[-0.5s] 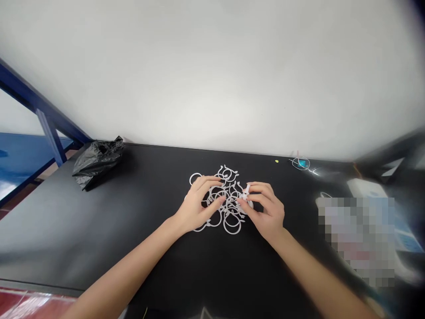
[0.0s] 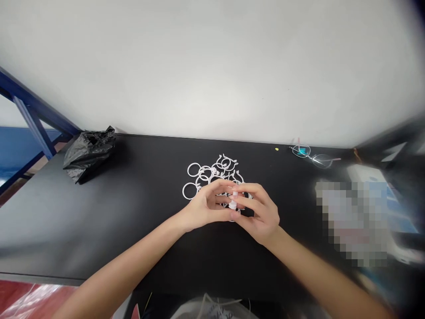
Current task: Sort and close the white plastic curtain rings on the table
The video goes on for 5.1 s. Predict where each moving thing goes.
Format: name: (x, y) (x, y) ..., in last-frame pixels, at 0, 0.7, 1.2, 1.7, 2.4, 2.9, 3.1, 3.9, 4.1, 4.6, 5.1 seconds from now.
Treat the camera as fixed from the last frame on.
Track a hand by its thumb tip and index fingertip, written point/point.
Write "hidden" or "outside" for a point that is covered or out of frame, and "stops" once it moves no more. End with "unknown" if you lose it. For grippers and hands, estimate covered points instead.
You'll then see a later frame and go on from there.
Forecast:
white plastic curtain ring: (233, 201) (235, 207) (165, 173) (163, 180) stops
white plastic curtain ring: (190, 191) (190, 191) (190, 191) (189, 191) (216, 203) (220, 218) (220, 224) (172, 180) stops
white plastic curtain ring: hidden hidden hidden hidden hidden (193, 188) (193, 188) (193, 188) (193, 188) (196, 189) (218, 200)
left hand: (238, 217)/(239, 189) (240, 221)/(242, 195) (169, 179)/(166, 171) (190, 186)/(194, 184) (223, 197)/(225, 198) (236, 226)/(230, 210) (235, 234)/(230, 217) (181, 169)/(177, 171) (192, 178)/(190, 178) (198, 182)/(195, 187) (227, 213)/(224, 192)
right hand: (233, 207)/(232, 200) (236, 209)/(239, 206) (254, 183)/(255, 177) (249, 187)/(247, 184) (234, 204)/(230, 203) (234, 215)/(232, 217) (236, 223)/(235, 227) (237, 201)/(237, 208) (236, 199)/(238, 211) (230, 204)/(228, 205) (231, 206)/(228, 204)

